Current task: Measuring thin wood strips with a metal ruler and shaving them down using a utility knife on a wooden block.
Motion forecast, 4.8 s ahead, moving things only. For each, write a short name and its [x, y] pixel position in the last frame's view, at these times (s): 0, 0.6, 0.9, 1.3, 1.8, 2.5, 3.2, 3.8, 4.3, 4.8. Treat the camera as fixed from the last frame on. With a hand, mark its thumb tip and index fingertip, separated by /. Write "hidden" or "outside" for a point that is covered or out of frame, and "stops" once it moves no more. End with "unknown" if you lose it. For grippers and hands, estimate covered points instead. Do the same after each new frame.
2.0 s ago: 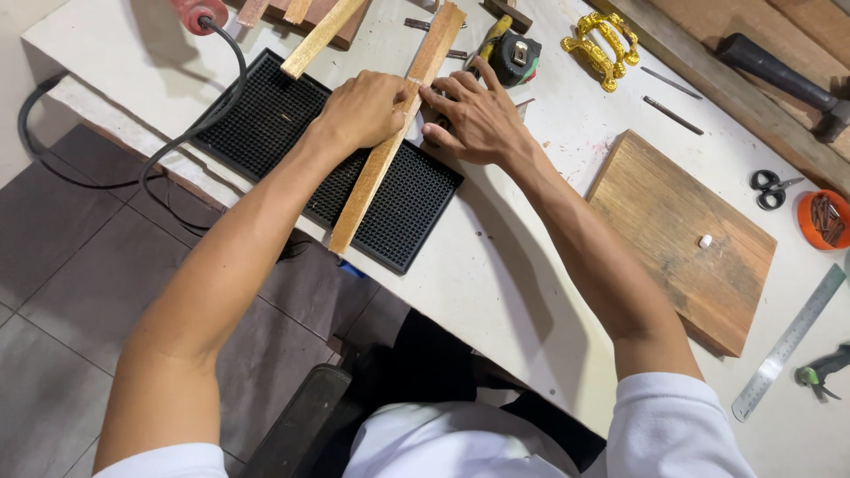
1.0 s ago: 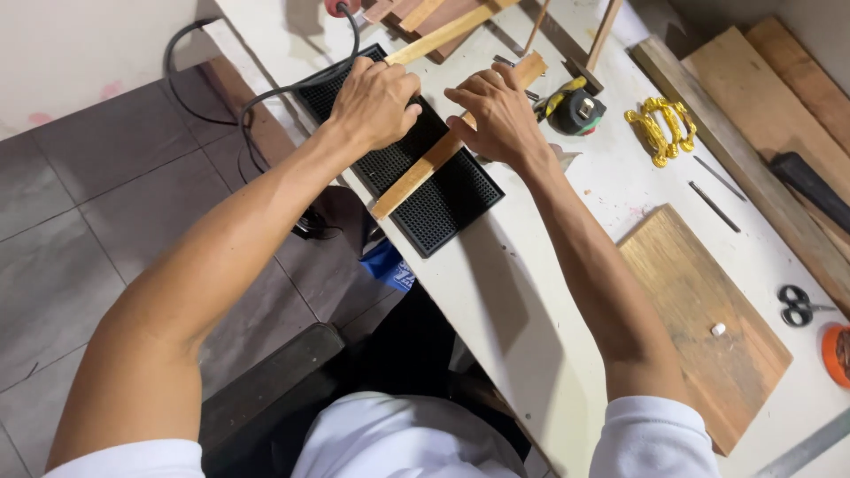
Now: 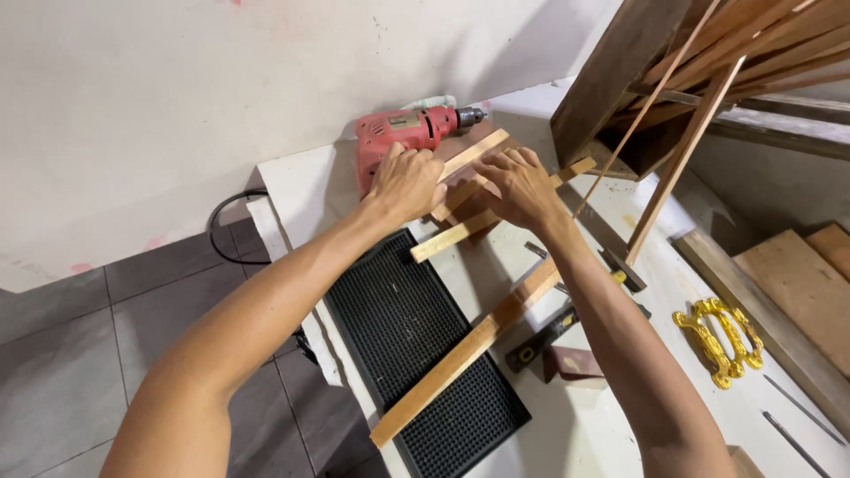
short light wood strip: [471, 154] [475, 175] [477, 175] [486, 174] [498, 203] [684, 392] outside outside outside [693, 444]
left hand: [443, 188]/[431, 179] [445, 193]/[429, 179] [448, 194]/[432, 178] [444, 184]/[436, 176] [482, 215]/[483, 201] [679, 413]/[687, 397] outside outside outside [694, 459]/[693, 453]
right hand: [479, 193]/[474, 165] [478, 174]/[463, 157] [483, 173]/[465, 160] [496, 173]/[482, 159] [529, 224]/[529, 207] outside/[769, 460] outside outside outside outside

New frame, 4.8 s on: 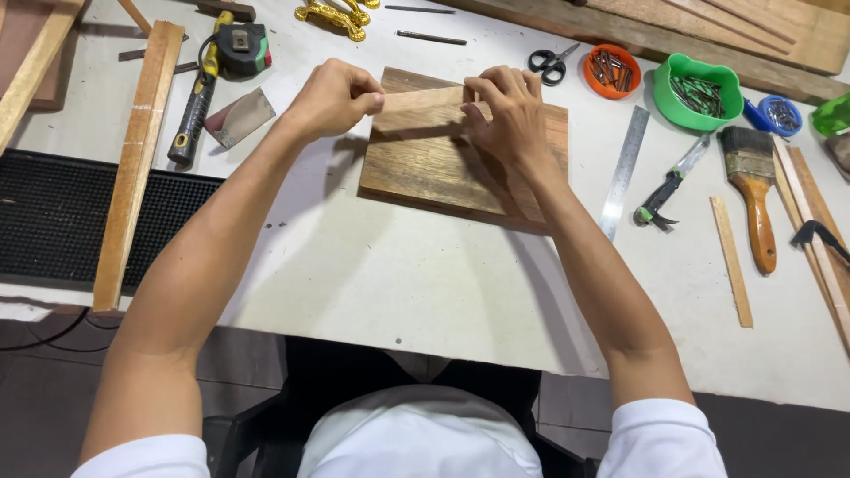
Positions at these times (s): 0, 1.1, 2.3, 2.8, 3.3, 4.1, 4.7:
short light wood strip: [422, 98] [466, 127] [460, 137] stops
utility knife with green and black handle: [673, 179] [673, 179] [673, 179] [673, 179] [673, 179] [677, 183] [669, 159]
left hand: [380, 103]/[382, 100] [462, 178]/[454, 128] [461, 172]/[461, 140] [565, 174]/[571, 153] [693, 196]/[690, 177] [693, 198]/[680, 186] [693, 171]/[704, 152]
right hand: [464, 107]/[469, 87] [463, 147]/[477, 100] [487, 155]/[491, 129] [636, 190]/[650, 159] [710, 210]/[736, 177] [687, 208]/[712, 162] [675, 185]/[701, 140]

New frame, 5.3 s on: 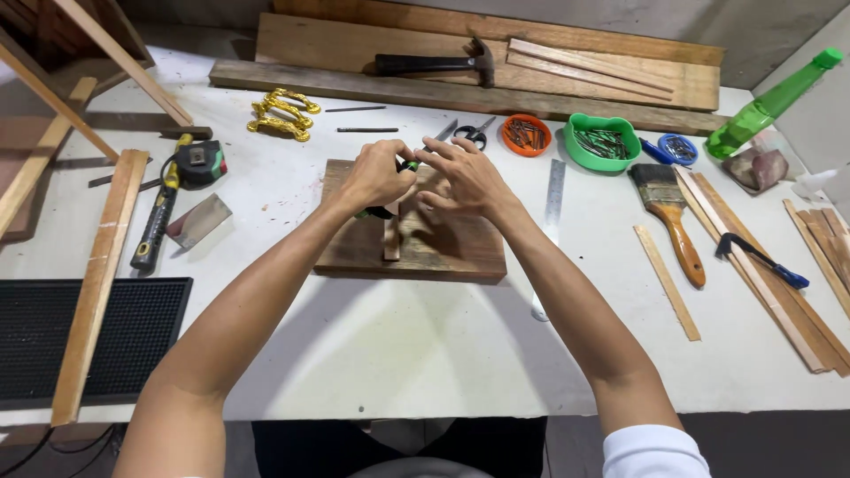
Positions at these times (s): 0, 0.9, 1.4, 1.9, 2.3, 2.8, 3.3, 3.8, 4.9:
short light wood strip: [392, 219] [387, 206] stops
utility knife with green and black handle: [409, 167] [347, 219] [338, 201] [354, 188] [344, 221] [349, 187] [349, 200] [360, 187] [359, 180]
left hand: [408, 173]/[410, 159] [339, 223]/[355, 205] [353, 196]/[357, 182] [372, 178]/[376, 170] [363, 220]/[371, 202] [371, 174]/[376, 168] [376, 192]/[380, 184] [386, 177]/[386, 173] [386, 173]/[371, 178]
right hand: [420, 198]/[416, 151] [383, 233]/[388, 161] [377, 218]/[385, 151] [381, 228]/[402, 166] [388, 231]/[404, 212] [387, 231]/[394, 213] stops

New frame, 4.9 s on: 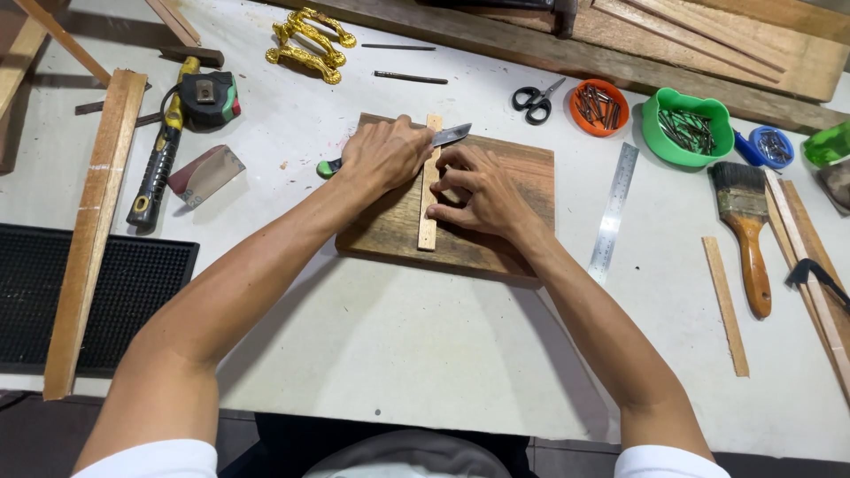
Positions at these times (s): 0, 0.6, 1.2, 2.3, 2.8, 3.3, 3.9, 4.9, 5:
utility knife with green and black handle: [398, 149] [386, 135] [399, 152] [401, 162] [386, 164] [385, 183] [372, 203] stops
left hand: [431, 145]/[411, 147] [405, 128]/[413, 102] [421, 128]/[431, 122] [417, 142]/[430, 134] [403, 144]/[407, 137] [407, 165]/[390, 146] [445, 189]/[433, 118] [439, 192]/[432, 123] [439, 193]/[432, 133]
right hand: [427, 218]/[438, 194] [425, 222]/[435, 195] [427, 216]/[437, 194] [427, 218]/[440, 193] [441, 193]/[447, 168] [448, 169]/[450, 153] [450, 133]/[453, 137] [455, 114]/[462, 129] [459, 122]/[466, 133]

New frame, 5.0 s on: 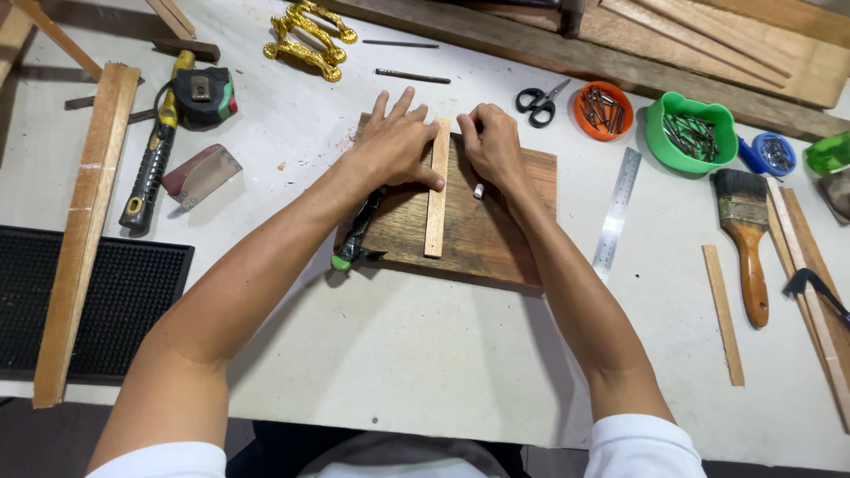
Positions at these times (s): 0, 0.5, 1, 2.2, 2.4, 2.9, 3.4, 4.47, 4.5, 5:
short light wood strip: [438, 187] [434, 181] [423, 181] [382, 193] [382, 187] [384, 180] [382, 190] [382, 173] [382, 173] [382, 184]
utility knife with green and black handle: [372, 203] [375, 179] [362, 174] [341, 155] [341, 158] [348, 173] [349, 170] [344, 169] [343, 169] [350, 157]
left hand: [440, 193]/[434, 132] [402, 194]/[371, 167] [362, 191]/[349, 177] [365, 158]/[371, 147] [369, 164]/[373, 149] [375, 173]/[378, 160] [376, 174]/[376, 162] [373, 175]/[373, 163] [373, 174]/[372, 164] [373, 162]/[377, 150]
right hand: [461, 120]/[468, 131] [451, 158]/[452, 157] [415, 184]/[426, 173] [383, 225]/[410, 136] [379, 217]/[398, 154] [383, 215]/[392, 154] [384, 229]/[397, 157] [379, 211]/[394, 157] [379, 209]/[393, 157] [383, 226]/[395, 142]

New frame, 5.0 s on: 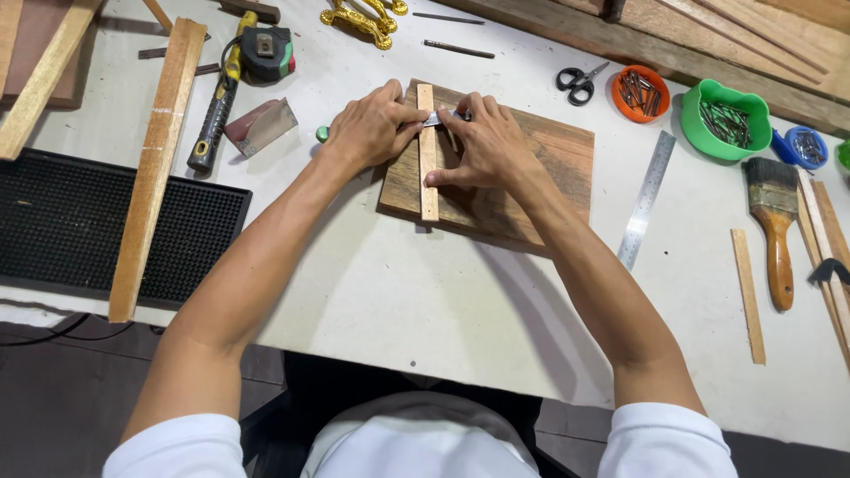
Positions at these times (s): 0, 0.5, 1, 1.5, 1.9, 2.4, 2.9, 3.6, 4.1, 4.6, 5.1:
short light wood strip: [428, 153] [428, 138] [427, 148] [429, 147] [433, 149] [442, 145] stops
utility knife with green and black handle: [397, 125] [387, 131] [396, 117] [380, 130] [383, 138] [388, 143] [406, 119] [406, 126] [400, 125] [408, 112] [400, 128]
left hand: [421, 130]/[426, 119] [411, 141]/[414, 131] [420, 122]/[422, 108] [390, 131]/[391, 124] [391, 138]/[390, 130] [407, 148]/[414, 132] [428, 123]/[434, 107] [429, 129]/[433, 114] [424, 123]/[426, 112] [426, 105]/[426, 101] [425, 127]/[428, 115]
right hand: [427, 193]/[442, 113] [426, 178]/[443, 121] [428, 191]/[446, 104] [421, 155]/[439, 135] [430, 151]/[437, 136] [445, 145]/[454, 144] stops

